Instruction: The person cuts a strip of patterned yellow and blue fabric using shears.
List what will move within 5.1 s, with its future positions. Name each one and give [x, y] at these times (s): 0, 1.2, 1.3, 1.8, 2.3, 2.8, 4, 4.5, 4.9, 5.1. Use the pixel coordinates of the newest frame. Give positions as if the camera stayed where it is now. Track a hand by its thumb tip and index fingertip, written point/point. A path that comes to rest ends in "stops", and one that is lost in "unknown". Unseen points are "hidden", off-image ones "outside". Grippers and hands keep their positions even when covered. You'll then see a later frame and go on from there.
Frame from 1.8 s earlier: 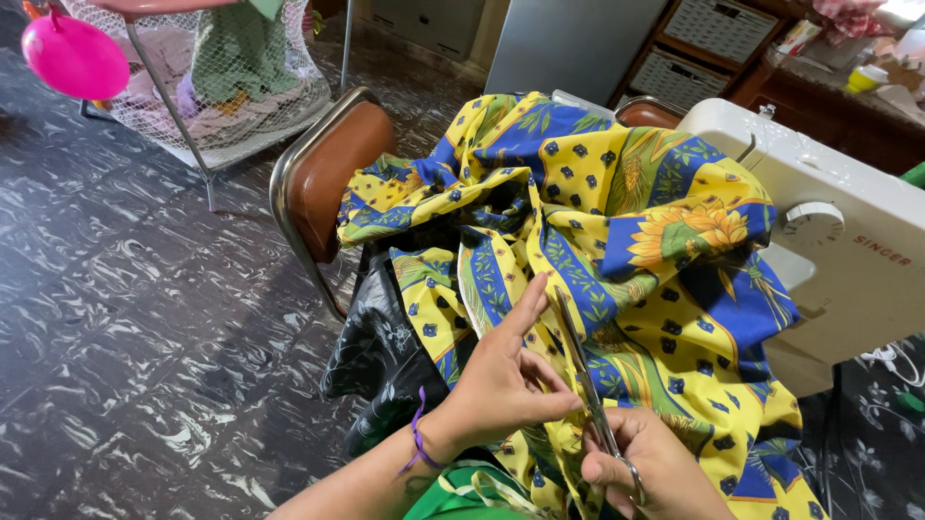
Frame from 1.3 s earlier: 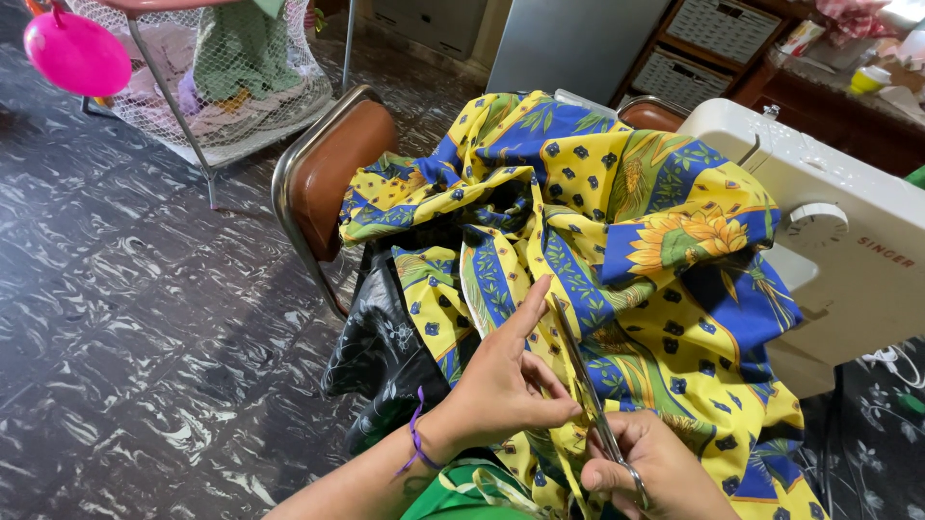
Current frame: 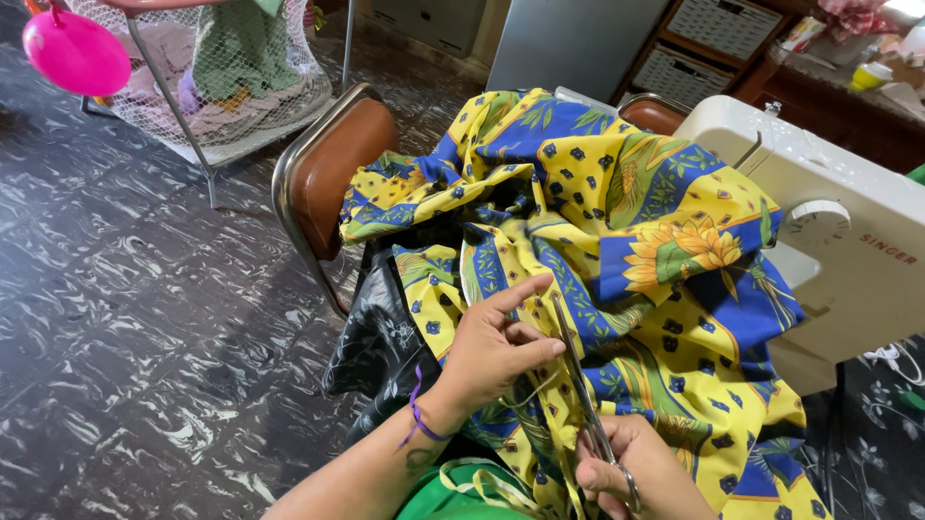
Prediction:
metal shears: [588, 409] [588, 409] [588, 409] [588, 399] [580, 386] stops
thin yellow fabric strip: [499, 481] [498, 478] [498, 475] [504, 465] [502, 464] [502, 464] [510, 424] stops
left hand: [561, 347]/[552, 281] [562, 358]/[556, 281] [560, 342]/[555, 285] [551, 339]/[544, 265] [551, 351]/[551, 270] [548, 356]/[548, 267] [541, 349]/[546, 266] [532, 356]/[539, 266] [516, 332]/[527, 270] [510, 327]/[522, 274]
right hand: [570, 464]/[593, 475] [565, 465]/[602, 472] [566, 465]/[598, 472] [575, 455]/[594, 464] [578, 457]/[599, 456] [570, 459]/[606, 457] [585, 452]/[618, 439] [587, 458]/[621, 435] stops

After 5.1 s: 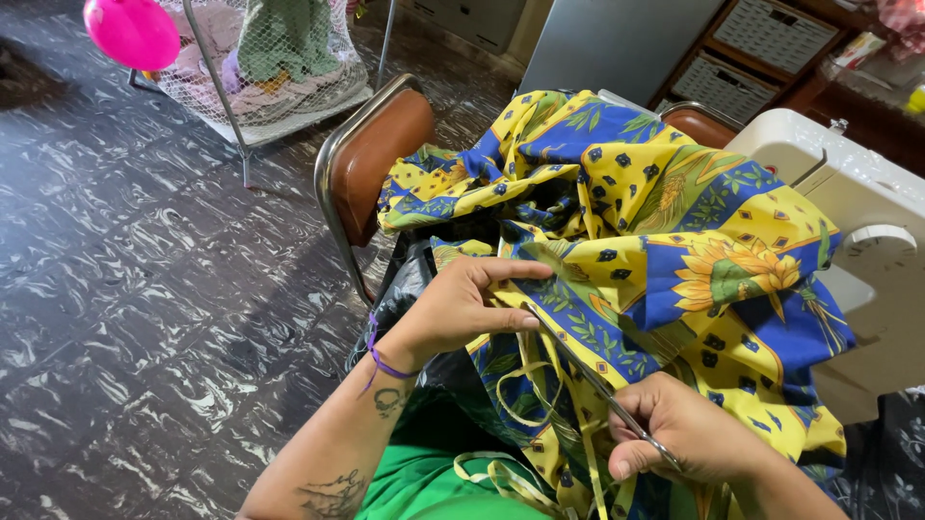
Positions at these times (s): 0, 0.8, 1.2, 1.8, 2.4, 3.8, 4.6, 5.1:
metal shears: [604, 393] [597, 385] [593, 383] [596, 381] [628, 484] hidden [675, 501] outside
yellow and blue patterned fabric: [629, 272] [629, 277] [631, 278] [627, 276] [661, 287] [661, 287] [651, 281] [681, 304]
thin yellow fabric strip: [528, 422] [533, 424] [528, 423] [547, 414] [553, 360] outside outside outside
left hand: [538, 327]/[554, 275] [540, 349]/[566, 286] [544, 357]/[573, 294] [534, 355]/[561, 278] [426, 221]/[406, 210] [557, 308]/[559, 281] [675, 490]/[671, 478] outside/[670, 511]
right hand: [606, 472]/[648, 447] [608, 464]/[637, 440] [605, 461]/[630, 438] [600, 458]/[637, 440] outside [889, 424]/[908, 411] outside [910, 443]/outside

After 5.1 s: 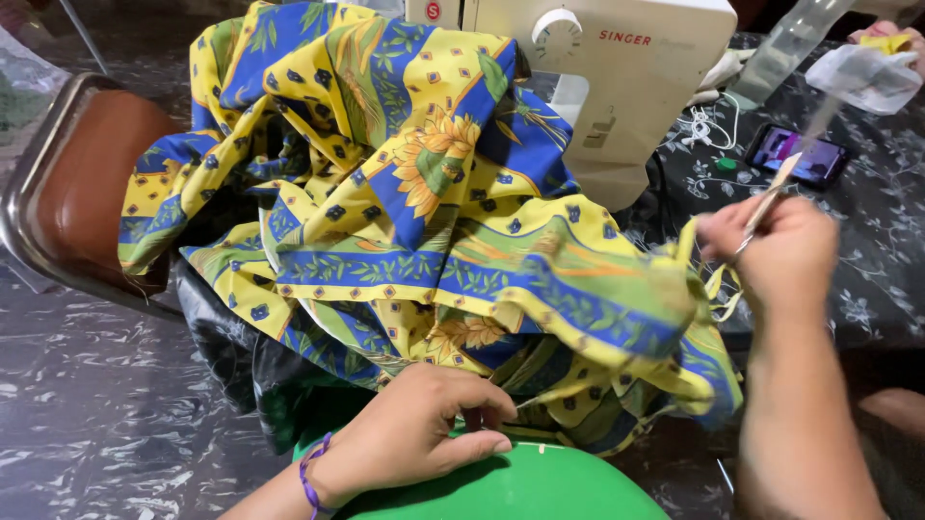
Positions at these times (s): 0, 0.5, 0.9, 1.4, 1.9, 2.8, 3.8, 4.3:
metal shears: [773, 191] [727, 270] [689, 333] [611, 315] [721, 217] [479, 358] [613, 252] [649, 264]
yellow and blue patterned fabric: [419, 231] [409, 240] [409, 240] [434, 236] [445, 243] [433, 239] [421, 242] [418, 234]
left hand: [512, 445]/[510, 421] [438, 388]/[440, 363] [428, 388]/[424, 383] [519, 394]/[526, 375] [283, 210]/[243, 184] [293, 225]/[226, 154] [278, 142]/[241, 91] [443, 277]/[435, 287]

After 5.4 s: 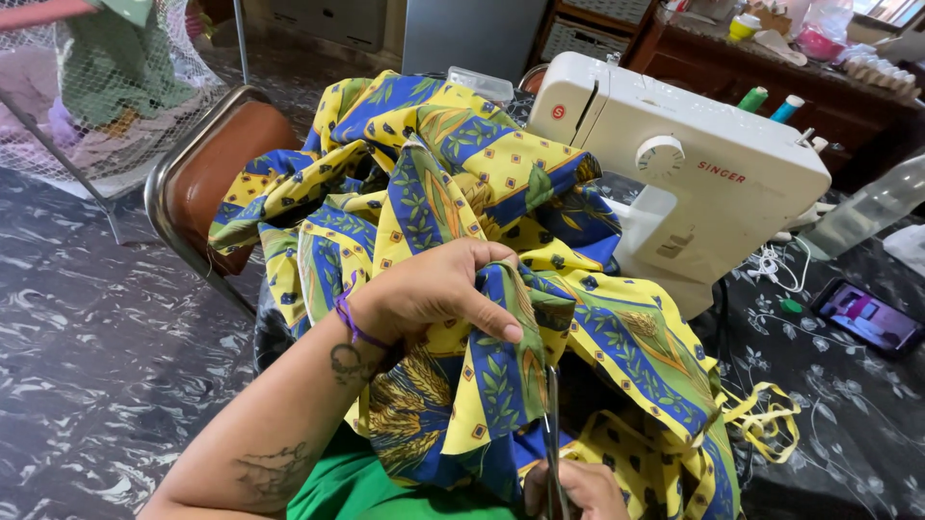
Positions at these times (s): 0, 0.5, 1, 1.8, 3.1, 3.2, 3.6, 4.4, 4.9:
yellow and blue patterned fabric: [470, 246] [461, 246] [459, 247] [454, 244] [441, 251] [441, 252] stops
left hand: [520, 340]/[517, 305] [516, 332]/[517, 298] [515, 339]/[515, 301] [515, 338]/[513, 299] [518, 364]/[511, 316] [520, 368]/[516, 319] [523, 374]/[517, 330] [523, 375]/[520, 328] [527, 381]/[528, 334]
right hand: [534, 503]/[526, 513] [579, 509]/outside [544, 513]/outside outside [515, 517]/outside [519, 513]/outside outside/[534, 519] [506, 519]/[546, 517] outside/[538, 513]

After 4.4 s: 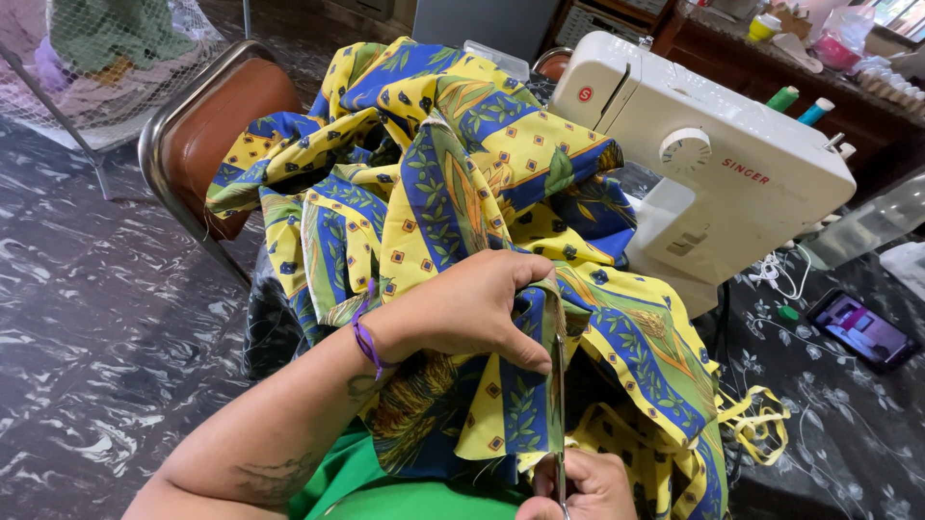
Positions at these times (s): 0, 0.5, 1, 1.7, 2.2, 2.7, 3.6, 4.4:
metal shears: [559, 426] [563, 425] [568, 428] [567, 425] [591, 435] [668, 384] [644, 427] [662, 454]
yellow and blue patterned fabric: [465, 238] [465, 241] [463, 251] [463, 251] [467, 248] [486, 251] [509, 278] [525, 277]
left hand: [543, 367]/[543, 318] [548, 373]/[551, 325] [553, 392]/[546, 338] [554, 392]/[530, 332] [551, 371]/[544, 327] [584, 386]/[582, 342] [536, 161]/[528, 146] [575, 436]/[587, 341]
right hand: [512, 508]/[550, 507] [524, 512]/[541, 502] [526, 506]/[540, 495] [510, 498]/[521, 480] [551, 513]/[572, 510] [576, 424]/[622, 430] [571, 474]/[623, 479] [569, 495]/[629, 499]

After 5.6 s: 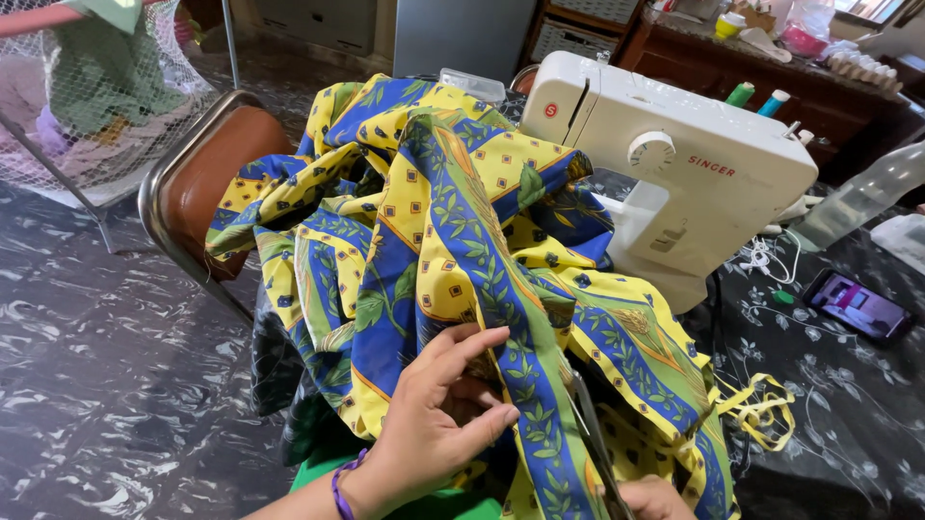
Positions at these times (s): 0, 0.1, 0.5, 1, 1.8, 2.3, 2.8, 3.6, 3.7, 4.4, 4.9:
metal shears: [599, 461] [596, 461] [582, 471] [578, 466] [574, 450] [573, 452] [575, 451] [567, 426] stops
left hand: [517, 410]/[508, 334] [514, 413]/[505, 337] [511, 420]/[502, 345] [514, 426]/[506, 352] [514, 428]/[507, 354] [514, 428]/[507, 354] [514, 429]/[507, 355] [510, 445]/[507, 369] [510, 448]/[507, 372] [510, 453]/[510, 372] [513, 458]/[511, 375]

